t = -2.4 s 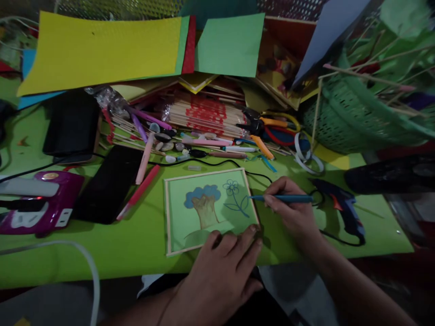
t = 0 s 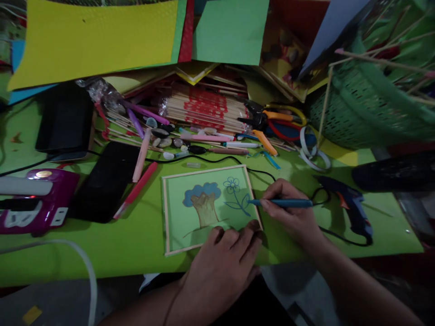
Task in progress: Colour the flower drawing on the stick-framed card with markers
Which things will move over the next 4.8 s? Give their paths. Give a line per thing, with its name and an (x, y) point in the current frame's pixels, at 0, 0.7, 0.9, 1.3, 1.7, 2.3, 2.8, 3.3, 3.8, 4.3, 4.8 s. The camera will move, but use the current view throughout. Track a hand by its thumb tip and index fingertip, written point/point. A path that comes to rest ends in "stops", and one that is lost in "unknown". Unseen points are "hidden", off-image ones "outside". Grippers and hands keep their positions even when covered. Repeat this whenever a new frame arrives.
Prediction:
teal marker: (283, 203) (280, 209) (280, 208) (282, 208) (271, 208) (261, 206) (260, 207) (259, 207) (261, 207) (264, 209) (270, 209)
right hand: (260, 200)/(267, 204) (258, 208)/(263, 210) (257, 208)/(264, 210) (260, 205)/(264, 206) (253, 209)/(255, 206) (249, 206)/(253, 206) (246, 206)/(250, 204) (248, 207)/(252, 206) (249, 207)/(254, 207) (252, 207)/(258, 209) (255, 207)/(263, 209)

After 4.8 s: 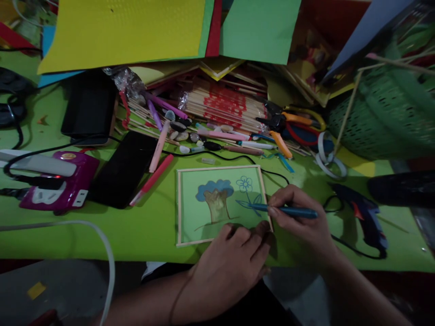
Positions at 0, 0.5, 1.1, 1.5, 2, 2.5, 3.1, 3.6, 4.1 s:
teal marker: (284, 211) (289, 212) (290, 212) (300, 212) (324, 205) (313, 197) (315, 194) (289, 186) (283, 193)
clear marker cap: (208, 161) (208, 161) (208, 161) (208, 161) (208, 161) hidden hidden (224, 163) (226, 167)
left hand: (268, 265)/(270, 235) (268, 264)/(270, 236) (267, 263)/(270, 235) (268, 264)/(270, 236) (267, 274)/(274, 250) (193, 175)/(196, 168) (207, 155)/(205, 155) (216, 165)/(218, 165) (213, 169)/(220, 170)
right hand: (268, 207)/(276, 210) (274, 207)/(280, 212) (273, 210)/(279, 213) (282, 206)/(288, 208) (304, 204)/(309, 194) (326, 203)/(315, 191) (312, 192)/(308, 184) (283, 182)/(278, 177) (276, 188)/(269, 183)

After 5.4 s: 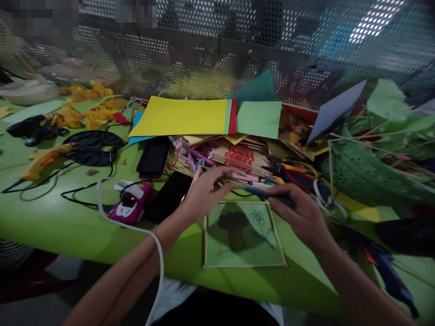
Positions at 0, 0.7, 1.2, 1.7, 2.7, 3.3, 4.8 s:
teal marker: (268, 196) (240, 174) stops
red marker: (188, 207) (188, 207) (220, 197) (255, 187) (295, 223) (293, 225) (292, 227)
left hand: (232, 183)/(234, 176) (193, 154)/(194, 147) (196, 157)/(198, 151) (228, 191)/(224, 195) (287, 323)/(281, 306) stops
right hand: (268, 199)/(265, 194) (196, 201)/(195, 202) (192, 201)/(186, 201) (246, 188)/(245, 184) (288, 217)/(290, 218) (285, 216)/(288, 222) (284, 218)/(285, 222)

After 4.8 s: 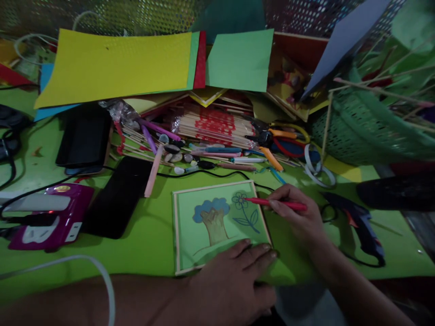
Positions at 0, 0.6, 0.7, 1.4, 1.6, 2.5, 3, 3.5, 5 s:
red marker: (276, 204) (276, 202) (277, 202) (277, 203) (276, 203) (274, 202) (296, 199) (303, 210) (144, 147)
left hand: (271, 312)/(265, 288) (272, 312)/(266, 288) (272, 313)/(265, 288) (272, 309)/(265, 287) (272, 311)/(266, 288) (270, 311)/(264, 287) (274, 269)/(268, 259) (237, 202)/(244, 201) (146, 156)/(143, 147)
right hand: (269, 200)/(270, 203) (268, 198)/(270, 201) (268, 198)/(270, 201) (267, 202)/(270, 202) (268, 200)/(269, 202) (266, 200)/(268, 201) (293, 198)/(293, 194) (304, 208)/(303, 207) (251, 175)/(253, 173)

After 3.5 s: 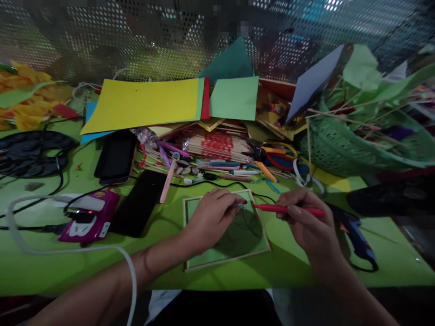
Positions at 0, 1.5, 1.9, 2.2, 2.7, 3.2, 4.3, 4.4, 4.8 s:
red marker: (290, 210) (164, 161) (165, 162) (168, 160) (176, 174) stops
purple marker: (164, 155) hidden hidden hidden hidden (236, 151) (286, 202) (273, 199) (270, 208)
left hand: (237, 206)/(243, 205) (164, 168)/(161, 162) (157, 161)/(159, 160) (168, 161)/(167, 156) (161, 148)/(168, 152) (221, 159)/(225, 155) (294, 285)/(290, 260) (293, 296)/(293, 268) (272, 286)/(283, 265)
right hand: (288, 207)/(288, 207) (249, 184)/(252, 184) (254, 185)/(253, 183) (254, 186)/(253, 184) (255, 185)/(252, 183) (264, 185)/(259, 166) (278, 204)/(269, 196) (280, 203)/(268, 198) (263, 207)/(262, 206)

